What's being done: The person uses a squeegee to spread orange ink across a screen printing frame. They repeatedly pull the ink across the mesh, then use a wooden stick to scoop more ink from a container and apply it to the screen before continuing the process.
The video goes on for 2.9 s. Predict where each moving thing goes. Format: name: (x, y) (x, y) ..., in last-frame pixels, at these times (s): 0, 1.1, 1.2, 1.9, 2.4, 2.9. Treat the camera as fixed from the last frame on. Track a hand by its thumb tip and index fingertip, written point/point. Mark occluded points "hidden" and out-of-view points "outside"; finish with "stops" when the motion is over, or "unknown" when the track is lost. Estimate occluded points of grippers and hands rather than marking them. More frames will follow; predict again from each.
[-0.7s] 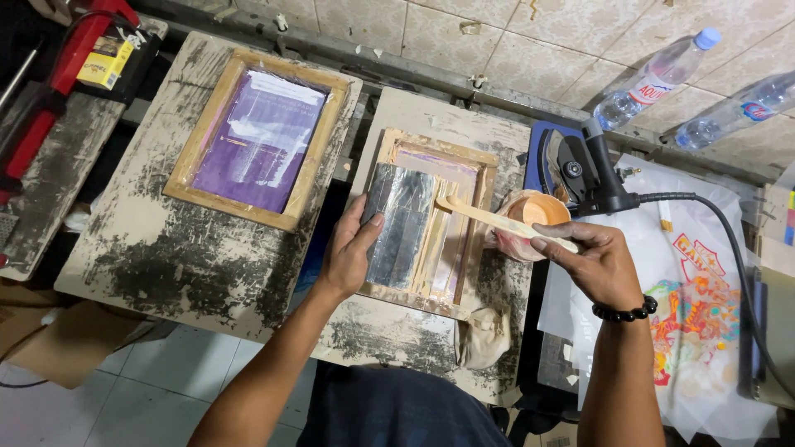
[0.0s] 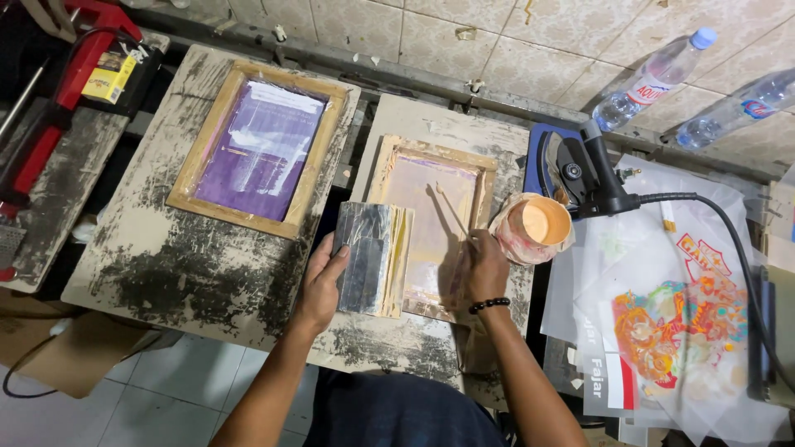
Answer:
black wooden squeegee: (373, 260) (352, 270) (349, 271) (342, 258) (355, 235) (362, 237)
flat wooden ink stick: (461, 225) (441, 263) (445, 269) (444, 229) (439, 248) (487, 251)
left hand: (349, 248)/(335, 231) (325, 259)/(319, 241) (323, 259)/(316, 242) (315, 245)/(308, 229) (332, 229)/(325, 211) (366, 247)/(345, 228)
right hand: (466, 246)/(469, 236) (445, 300)/(445, 274) (444, 297)/(447, 279) (443, 271)/(441, 240) (433, 303)/(438, 274) (502, 292)/(495, 280)

